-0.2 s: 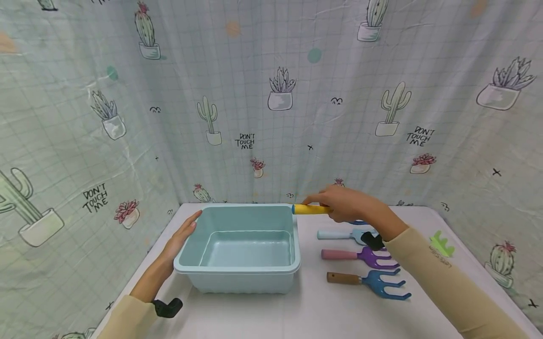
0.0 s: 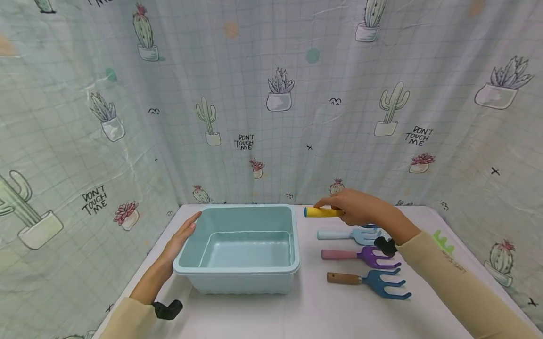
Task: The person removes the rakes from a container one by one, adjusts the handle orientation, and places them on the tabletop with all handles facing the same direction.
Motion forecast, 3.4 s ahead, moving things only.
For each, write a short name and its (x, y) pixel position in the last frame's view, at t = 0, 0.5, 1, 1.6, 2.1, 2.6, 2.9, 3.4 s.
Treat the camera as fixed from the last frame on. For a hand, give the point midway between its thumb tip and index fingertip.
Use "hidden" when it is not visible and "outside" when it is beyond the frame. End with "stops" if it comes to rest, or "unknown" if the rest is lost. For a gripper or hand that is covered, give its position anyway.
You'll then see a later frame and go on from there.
blue rake with yellow handle: (344, 215) (388, 230) (426, 249) (444, 265) (443, 268) stops
right hand: (327, 214) (369, 229) (406, 248) (424, 262) (425, 267) stops

